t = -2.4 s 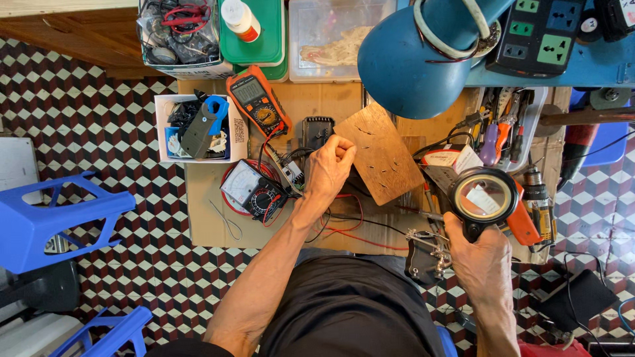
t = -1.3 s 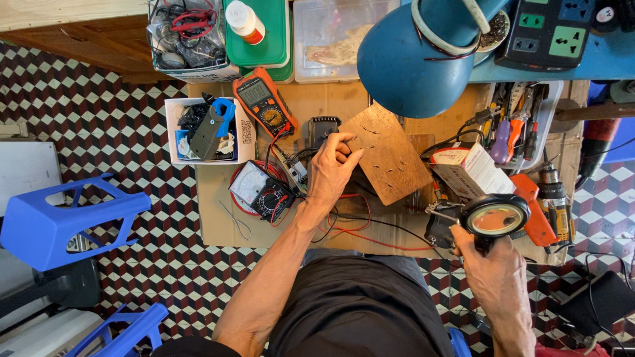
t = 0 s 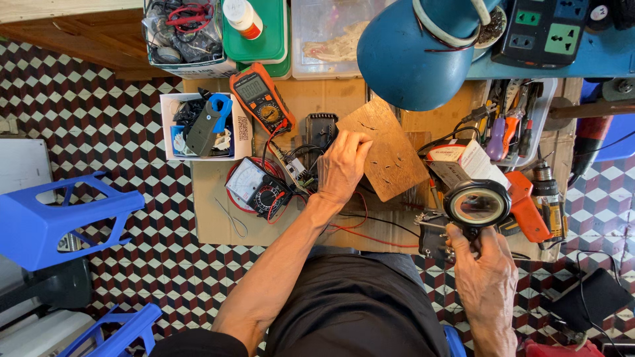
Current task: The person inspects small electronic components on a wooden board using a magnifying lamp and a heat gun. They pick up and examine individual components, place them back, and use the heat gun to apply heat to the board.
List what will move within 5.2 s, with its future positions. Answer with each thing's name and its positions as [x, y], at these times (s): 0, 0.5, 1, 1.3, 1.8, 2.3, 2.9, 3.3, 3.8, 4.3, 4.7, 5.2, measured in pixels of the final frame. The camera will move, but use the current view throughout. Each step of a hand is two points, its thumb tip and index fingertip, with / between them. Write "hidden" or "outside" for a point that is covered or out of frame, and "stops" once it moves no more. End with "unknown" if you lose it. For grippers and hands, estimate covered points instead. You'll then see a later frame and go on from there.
black illuminated magnifying glass: [477, 206] [436, 171] [404, 150] [403, 148] stops
left hand: [368, 144]/[364, 142] [391, 155]/[395, 146] [391, 154]/[391, 139] [390, 152]/[390, 136] [389, 149]/[389, 134] stops
right hand: [452, 230]/[463, 230] [425, 207]/[441, 195] [397, 187]/[417, 178] [395, 185]/[415, 173] [395, 184]/[420, 164] [396, 184]/[418, 167] [396, 183]/[418, 168] [395, 183]/[418, 167] [397, 184]/[418, 167] [395, 184]/[416, 167] stops

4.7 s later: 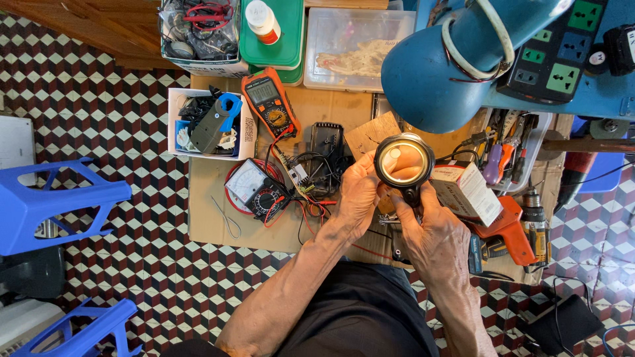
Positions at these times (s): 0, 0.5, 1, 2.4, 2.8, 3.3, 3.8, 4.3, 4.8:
black illuminated magnifying glass: [404, 164] [403, 162] [402, 162] [405, 162] [405, 163] [452, 173] [483, 212] [462, 216] [436, 205]
left hand: [389, 161]/[393, 152] [389, 161]/[392, 150] [389, 161]/[392, 151] [391, 160]/[397, 151] [393, 161]/[397, 150] [370, 171]/[366, 158] [370, 169]/[369, 152] [389, 175]/[392, 166] [376, 163]/[377, 157]
right hand: [397, 197]/[418, 182] [395, 197]/[414, 183] [395, 196]/[416, 181] [396, 196]/[413, 184] [397, 197]/[414, 185] [434, 206]/[443, 211] [458, 238]/[463, 244] [446, 240]/[451, 245] [423, 232]/[431, 236]

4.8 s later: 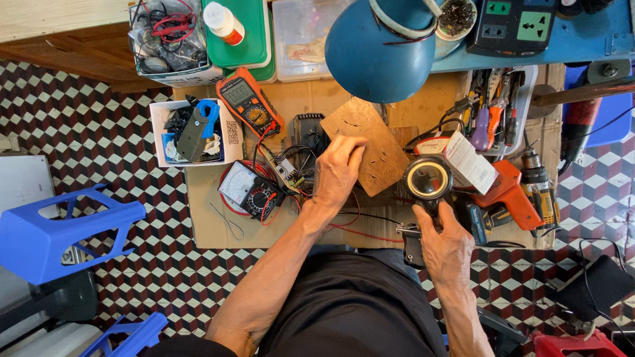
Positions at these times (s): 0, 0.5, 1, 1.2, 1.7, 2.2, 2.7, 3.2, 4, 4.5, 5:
black illuminated magnifying glass: [429, 181] [423, 186] [431, 189] [434, 188] [437, 173] [427, 165] [412, 150] [391, 142] stops
left hand: [361, 147]/[362, 141] [377, 154]/[378, 146] [383, 153]/[383, 146] [384, 143]/[381, 133] [350, 165]/[359, 157] [364, 160]/[364, 144] [377, 149]/[379, 131] [386, 150]/[385, 133] [383, 148]/[380, 131] [383, 150]/[379, 129] [384, 149]/[388, 138]
right hand: [419, 210]/[428, 213] [412, 214]/[421, 227] [419, 215]/[430, 229] [422, 215]/[428, 226] [424, 205]/[431, 213] [417, 199]/[428, 213] [405, 189]/[419, 199] [387, 182]/[398, 187] [385, 185]/[397, 187] [384, 185]/[394, 181] [384, 184]/[396, 188]

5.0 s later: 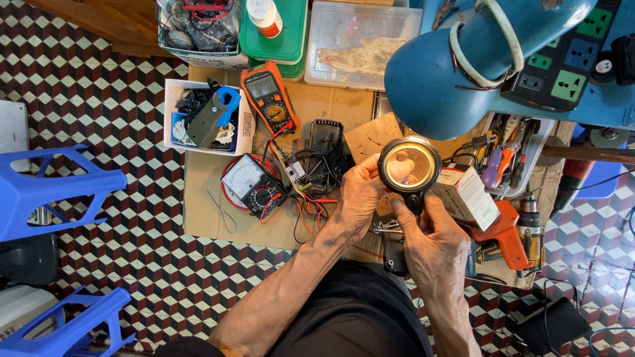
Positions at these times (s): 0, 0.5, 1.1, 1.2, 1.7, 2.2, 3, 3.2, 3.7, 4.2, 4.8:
left hand: [402, 171]/[405, 160] [403, 172]/[399, 158] [400, 174]/[403, 161] [400, 172]/[404, 160] [395, 171]/[399, 163] [393, 166]/[395, 163] [395, 168]/[395, 164] [397, 171]/[396, 165] [385, 162]/[386, 152] [392, 166]/[400, 153] [397, 161]/[399, 156]
right hand: [396, 205]/[407, 211] [398, 206]/[408, 210] [396, 205]/[406, 208] [396, 205]/[407, 211] [395, 205]/[406, 210] [395, 205]/[405, 200] [393, 205]/[404, 196] [394, 204]/[405, 199] stops

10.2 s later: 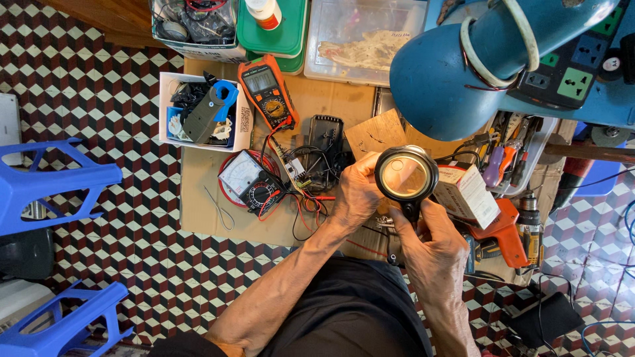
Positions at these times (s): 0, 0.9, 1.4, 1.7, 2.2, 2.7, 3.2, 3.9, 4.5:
black illuminated magnifying glass: [406, 177] [403, 178] [398, 177] [397, 178] [397, 178] [461, 207] [469, 214] [468, 212] [460, 213]
left hand: [403, 176]/[398, 159] [399, 177]/[394, 161] [393, 175]/[389, 161] [394, 174]/[388, 156] [393, 169]/[389, 159] [348, 182]/[350, 173] [389, 158]/[387, 154] [375, 177]/[374, 171] [397, 184]/[395, 173]
right hand: [393, 216]/[409, 197] [392, 218]/[406, 201] [386, 218]/[400, 199] [386, 218]/[400, 201] [385, 219]/[400, 202] [441, 238]/[455, 260] [444, 244]/[450, 254] [442, 240]/[450, 252] [437, 243]/[445, 263]

